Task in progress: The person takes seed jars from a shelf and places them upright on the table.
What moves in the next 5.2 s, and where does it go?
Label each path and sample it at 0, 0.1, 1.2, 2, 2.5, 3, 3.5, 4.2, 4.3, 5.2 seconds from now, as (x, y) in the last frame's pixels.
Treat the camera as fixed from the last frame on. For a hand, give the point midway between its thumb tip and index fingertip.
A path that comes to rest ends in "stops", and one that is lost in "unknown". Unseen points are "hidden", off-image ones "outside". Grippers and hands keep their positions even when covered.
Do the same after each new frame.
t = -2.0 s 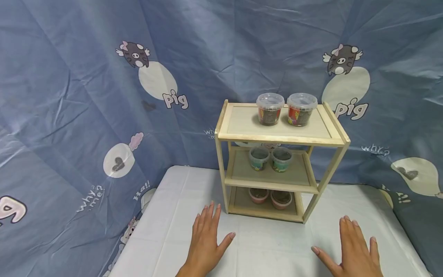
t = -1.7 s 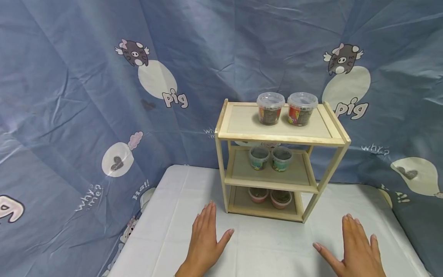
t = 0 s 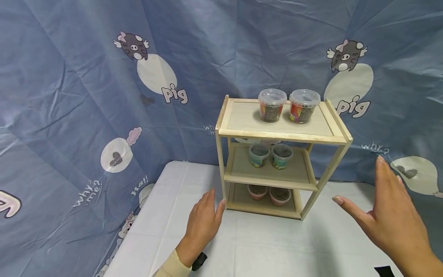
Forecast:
left hand: (215, 194) (215, 194) (216, 192) (221, 188) (224, 183) (221, 179) (216, 175) stops
right hand: (351, 178) (352, 176) (354, 148) (350, 124) (337, 105) (330, 102) (325, 98) (313, 96) (311, 98) (302, 98)

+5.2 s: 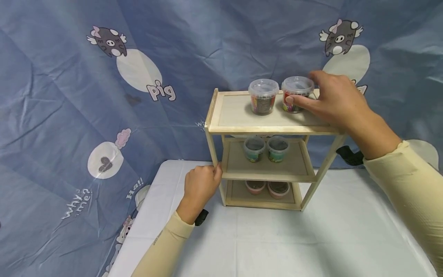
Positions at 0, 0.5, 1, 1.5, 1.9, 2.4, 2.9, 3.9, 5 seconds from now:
clear seed jar with red label: (296, 94) (297, 94) (300, 96) (307, 96) (319, 95) (324, 106) (324, 115) (334, 135) (348, 152)
right hand: (295, 88) (295, 90) (298, 93) (305, 95) (318, 94) (322, 106) (323, 116) (334, 137) (348, 156)

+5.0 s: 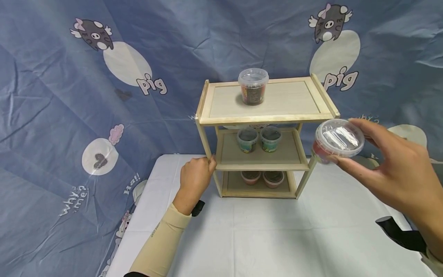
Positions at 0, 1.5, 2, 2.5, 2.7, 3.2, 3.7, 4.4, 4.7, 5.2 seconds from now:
clear seed jar with red label: (336, 140) (342, 161) (343, 171) (346, 181) (344, 187) (345, 192) (345, 202) (341, 214) (339, 215) (336, 222)
right hand: (337, 144) (344, 163) (343, 174) (346, 182) (344, 187) (343, 192) (343, 200) (339, 212) (337, 214) (335, 221)

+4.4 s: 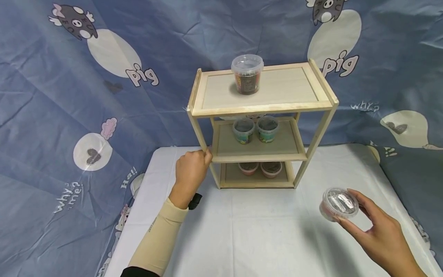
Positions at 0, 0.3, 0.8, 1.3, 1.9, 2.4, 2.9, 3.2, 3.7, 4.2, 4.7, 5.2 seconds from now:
clear seed jar with red label: (338, 205) (335, 207) (329, 214) (333, 218) (333, 223) (333, 226) (333, 227) (332, 227) (332, 228) (331, 230) stops
right hand: (337, 203) (335, 205) (332, 212) (336, 218) (335, 223) (335, 228) (335, 229) (333, 231) (332, 232) (333, 234) (332, 232) (338, 226)

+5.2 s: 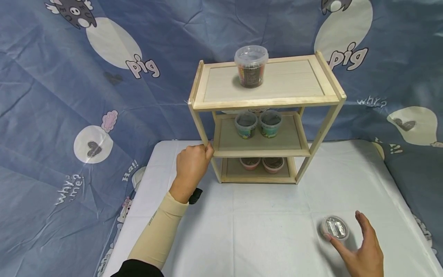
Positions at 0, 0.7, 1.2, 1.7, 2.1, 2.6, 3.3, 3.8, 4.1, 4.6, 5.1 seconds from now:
right hand: (340, 224) (347, 205) (350, 191) (359, 183) (360, 174) (344, 166) (335, 148) (323, 131) (322, 119) (318, 102) (303, 80)

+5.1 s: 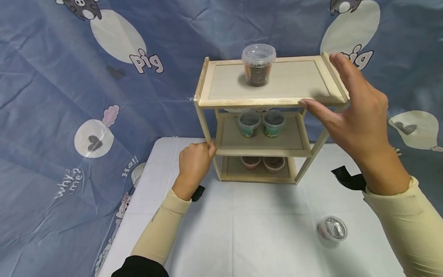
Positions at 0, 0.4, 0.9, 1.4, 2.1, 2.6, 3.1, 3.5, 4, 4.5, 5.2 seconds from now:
clear seed jar with red label: (258, 65) (258, 65) (258, 65) (258, 65) (257, 65) (257, 65) (268, 56) (282, 49) (298, 48) (312, 53) (318, 66)
right hand: (312, 80) (298, 73) (277, 64) (262, 59) (252, 57) (254, 56) (263, 51) (278, 46) (292, 46) (305, 51) (313, 65)

